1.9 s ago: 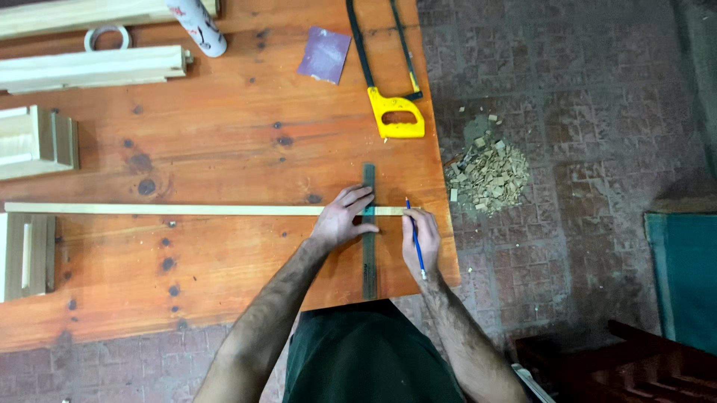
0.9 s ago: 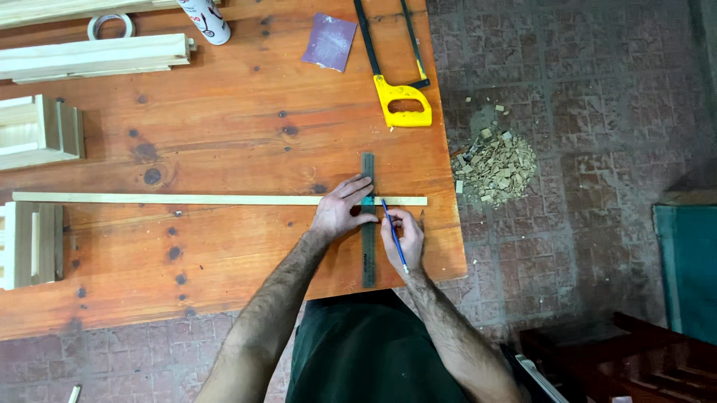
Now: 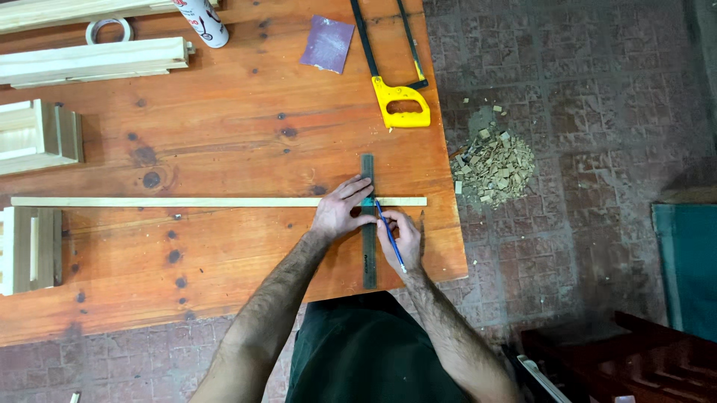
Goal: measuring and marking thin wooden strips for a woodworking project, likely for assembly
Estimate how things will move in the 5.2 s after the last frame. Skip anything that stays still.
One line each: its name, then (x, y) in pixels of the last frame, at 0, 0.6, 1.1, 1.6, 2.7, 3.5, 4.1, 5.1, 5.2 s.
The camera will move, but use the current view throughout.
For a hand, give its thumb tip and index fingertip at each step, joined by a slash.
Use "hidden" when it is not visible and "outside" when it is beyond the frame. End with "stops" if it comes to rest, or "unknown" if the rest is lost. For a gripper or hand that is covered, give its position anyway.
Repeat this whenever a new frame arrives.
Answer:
translucent green ruler: (369, 221) (369, 221) (368, 222) (369, 220) (328, 204) stops
blue pencil: (391, 236) (394, 245) (390, 240) (401, 246) (422, 231) (401, 230) (392, 230) (380, 231) (380, 231)
left hand: (378, 221)/(374, 187) (379, 222)/(374, 187) (377, 222)/(374, 188) (379, 220)/(373, 188) (342, 204)/(344, 181) (348, 210)/(348, 198) stops
right hand: (380, 219)/(384, 215) (386, 229)/(386, 226) (382, 225)/(383, 222) (389, 228)/(389, 227) (419, 220)/(416, 216) (401, 226)/(395, 216) (392, 226)/(385, 215) (379, 228)/(373, 216) (379, 227)/(372, 216)

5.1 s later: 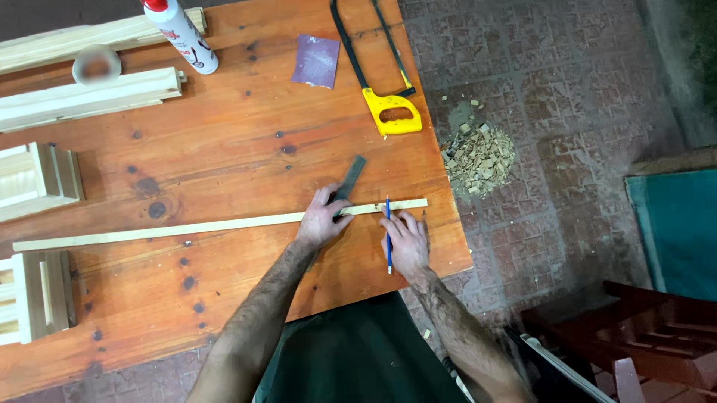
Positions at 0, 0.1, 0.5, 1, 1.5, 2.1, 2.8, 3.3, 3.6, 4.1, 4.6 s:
translucent green ruler: (334, 212) (333, 211) (329, 213) (319, 208) stops
blue pencil: (389, 235) (389, 235) (408, 221) (400, 211) (392, 208) (390, 207) (414, 196) (416, 199) (412, 203) stops
left hand: (354, 215)/(351, 204) (354, 217)/(352, 203) (338, 219)/(350, 210) (336, 217)/(340, 215) (354, 211)/(353, 196) (361, 207)/(359, 199) stops
right hand: (387, 232)/(381, 221) (387, 231)/(380, 221) (401, 216)/(400, 207) (388, 205)/(388, 198) (379, 203)/(381, 198) (378, 201)/(382, 198) (398, 190)/(391, 179) (384, 203)/(384, 196) stops

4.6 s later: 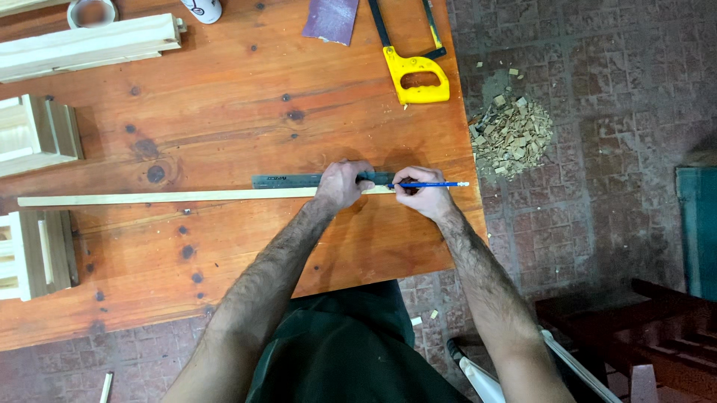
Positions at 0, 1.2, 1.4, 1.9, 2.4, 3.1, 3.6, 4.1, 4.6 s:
blue pencil: (428, 185) (421, 201) (421, 201) (420, 200) (419, 200) (420, 200) (437, 193) (429, 191) (428, 191)

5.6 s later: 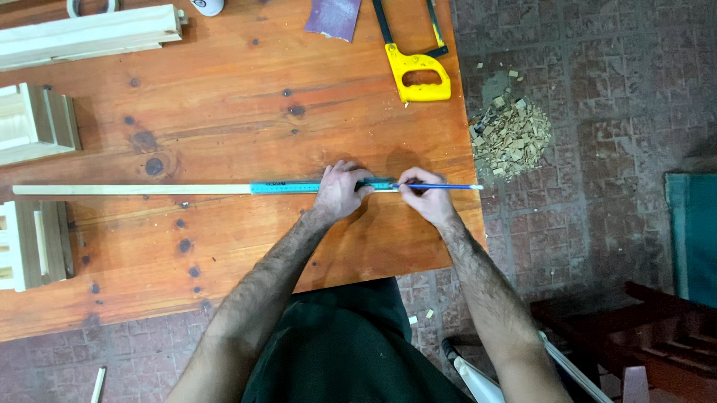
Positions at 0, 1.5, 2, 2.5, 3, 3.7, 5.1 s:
translucent green ruler: (324, 186) (378, 202) stops
left hand: (371, 190)/(372, 179) (389, 203)/(382, 167) stops

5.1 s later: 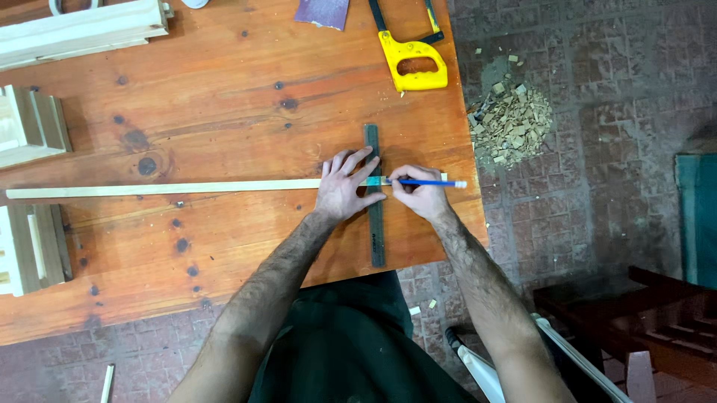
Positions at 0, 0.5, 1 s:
blue pencil: (425, 182) (424, 181) (445, 173)
right hand: (392, 181)/(391, 178) (392, 184)/(390, 181) (411, 161)/(408, 161)

